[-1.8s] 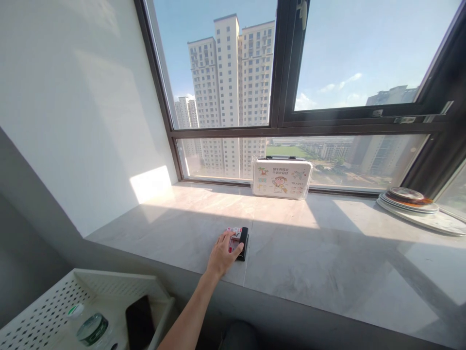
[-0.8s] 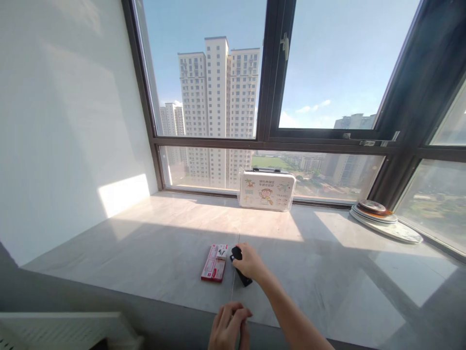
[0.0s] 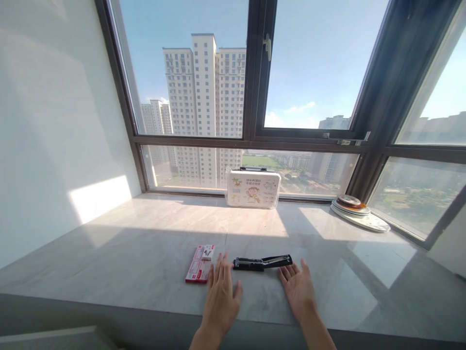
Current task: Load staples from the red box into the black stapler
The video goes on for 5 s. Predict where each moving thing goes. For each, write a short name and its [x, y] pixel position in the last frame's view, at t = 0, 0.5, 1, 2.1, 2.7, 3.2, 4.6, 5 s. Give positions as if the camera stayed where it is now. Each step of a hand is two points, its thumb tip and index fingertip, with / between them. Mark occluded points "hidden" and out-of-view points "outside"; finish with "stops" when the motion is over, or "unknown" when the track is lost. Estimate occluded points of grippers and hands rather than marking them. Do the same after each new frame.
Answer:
black stapler: [261, 263] [261, 263] [261, 263] [261, 263] [262, 263] [258, 265] [245, 268] [272, 272]
red staple box with sliding tray: [205, 271] [246, 292] [259, 285] [256, 284] [259, 287] [258, 288] [258, 288] [262, 293]
left hand: [236, 282]/[234, 263] [243, 299]/[248, 288] [247, 292]/[247, 274] [244, 289]/[243, 272] [241, 273]/[238, 263] [244, 275]/[241, 269] [244, 278]/[239, 276] [251, 299]/[270, 290]
right hand: [300, 263]/[291, 260] [256, 283]/[257, 294] [265, 278]/[266, 280] [268, 284]/[267, 277] [257, 290]/[258, 279] [247, 266]/[246, 265] [247, 272]/[250, 265] [260, 263]/[267, 263]

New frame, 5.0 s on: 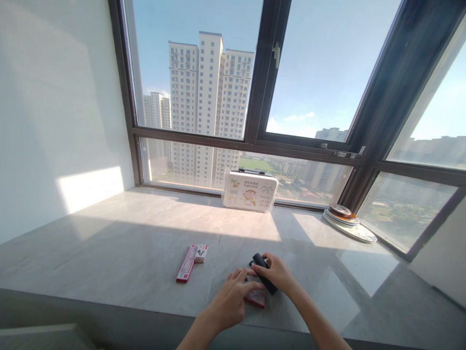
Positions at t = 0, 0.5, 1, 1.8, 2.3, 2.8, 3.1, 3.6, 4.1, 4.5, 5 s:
black stapler: [264, 274] [261, 284] [251, 280] [251, 279] [251, 280] [252, 280] [252, 280] [251, 280] [252, 279] [251, 277] [309, 275]
red staple box with sliding tray: [255, 295] [241, 287] [246, 299] [246, 299] [246, 299] [246, 299] [246, 299] [246, 299] [246, 299] [244, 300] [302, 290]
red staple box: [185, 271] [185, 271] [188, 269] [245, 287] [248, 292] [248, 292] [248, 292] [248, 292] [248, 292] [245, 296] [302, 285]
red staple box: [191, 253] [191, 253] [191, 253] [191, 253] [191, 258] [226, 283] [243, 284] [241, 283] [241, 283] [241, 283] [302, 280]
small white box: [201, 253] [201, 253] [201, 253] [201, 253] [201, 253] [201, 253] [201, 253] [202, 253] [230, 261] [239, 264] [293, 263]
left hand: [244, 301]/[263, 293] [239, 301]/[243, 272] [192, 275]/[201, 262] [245, 307]/[248, 272] [184, 270]/[188, 260] [226, 300]/[228, 278] [248, 308]/[249, 273] [204, 246]/[199, 254] [234, 253]/[225, 267] [244, 259]/[232, 280] [295, 261]/[288, 281]
right hand: [254, 265]/[261, 266] [264, 273]/[256, 275] [261, 276]/[258, 269] [253, 282]/[252, 274] [253, 282]/[252, 274] [253, 282]/[252, 274] [252, 283]/[251, 282] [248, 303]/[256, 274] [245, 304]/[248, 282] [246, 304]/[246, 283] [308, 297]/[301, 283]

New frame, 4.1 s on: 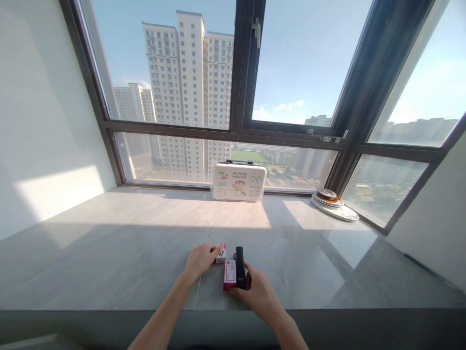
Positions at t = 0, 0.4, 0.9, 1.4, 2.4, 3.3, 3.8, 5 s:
black stapler: [240, 267] [239, 266] [296, 258] [303, 256] stops
red staple box with sliding tray: [229, 289] [229, 289] [289, 272] [296, 270] [296, 270] hidden hidden hidden
red staple box: [229, 285] [229, 286] [289, 268] [296, 265] [296, 265] hidden hidden hidden
red staple box: [230, 272] [230, 272] [290, 263] [297, 260] stops
small white box: [221, 253] [229, 254] [281, 247] [288, 246] stops
left hand: [222, 245]/[214, 259] [233, 249]/[222, 271] [283, 246]/[277, 265] unknown
right hand: [233, 292]/[237, 271] [235, 292]/[235, 272] [294, 278]/[288, 265] [315, 276]/[314, 266] [255, 271]/[256, 254] [253, 269]/[258, 252] [255, 270]/[258, 254] [266, 277]/[260, 271]

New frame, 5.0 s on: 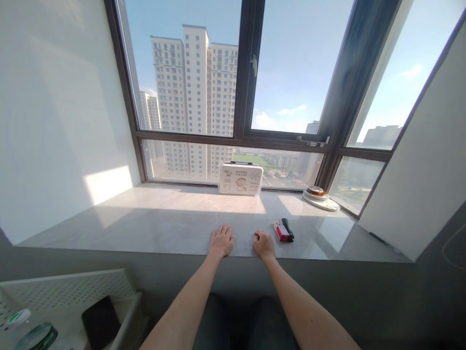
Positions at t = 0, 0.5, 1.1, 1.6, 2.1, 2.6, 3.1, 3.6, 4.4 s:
black stapler: [288, 229] [288, 229] [288, 229] [288, 229] [288, 229] [288, 229] [288, 229] [288, 229] [253, 227]
red staple box: [282, 231] [282, 231] [282, 231] [282, 231] [282, 231] [282, 231] [282, 231] [282, 231] [246, 228]
small white box: [277, 225] [277, 225] [277, 225] [277, 225] [277, 225] [277, 225] [277, 225] [277, 225] [246, 221]
right hand: [259, 236]/[255, 235] [257, 235]/[255, 232] [256, 235]/[254, 229] [256, 235]/[254, 228] [253, 235]/[255, 226] [253, 235]/[255, 226] [253, 235]/[255, 226] [286, 219]/[287, 217] [255, 217]/[253, 222]

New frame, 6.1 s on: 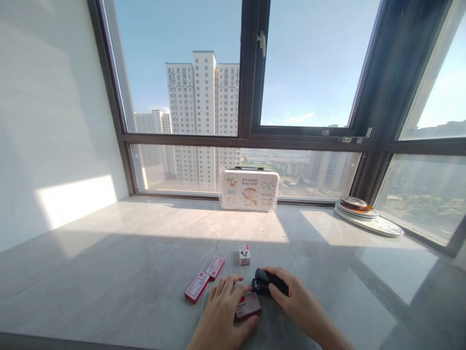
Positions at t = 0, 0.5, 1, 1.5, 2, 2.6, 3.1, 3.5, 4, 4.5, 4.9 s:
black stapler: [269, 284] [255, 286] [264, 286] [264, 286] [263, 285] [263, 285] [263, 288] [263, 288] [254, 288] [247, 286] [258, 283]
red staple box with sliding tray: [248, 305] [245, 310] [244, 312] [250, 310] [239, 310] [236, 311] [249, 315] [250, 314] [252, 313] [255, 320] [190, 307]
strip of staples: hidden hidden hidden [260, 288] [248, 288] [237, 283] hidden hidden hidden hidden hidden
left hand: [251, 313]/[249, 294] [239, 330]/[245, 297] [238, 329]/[238, 305] [234, 325]/[236, 304] [235, 327]/[237, 306] [234, 327]/[237, 301] [227, 313]/[223, 307] [239, 304]/[238, 321] [241, 303]/[244, 305] [257, 331]/[257, 316] [197, 313]/[194, 306]
right hand: [273, 286]/[265, 272] [262, 261]/[257, 264] [258, 297]/[263, 318] [255, 287]/[256, 292] [240, 284]/[241, 293] [230, 283]/[231, 288] [263, 306]/[265, 312] [261, 296]/[272, 326] [259, 271]/[264, 272] [242, 287]/[248, 282] [251, 283]/[259, 280]

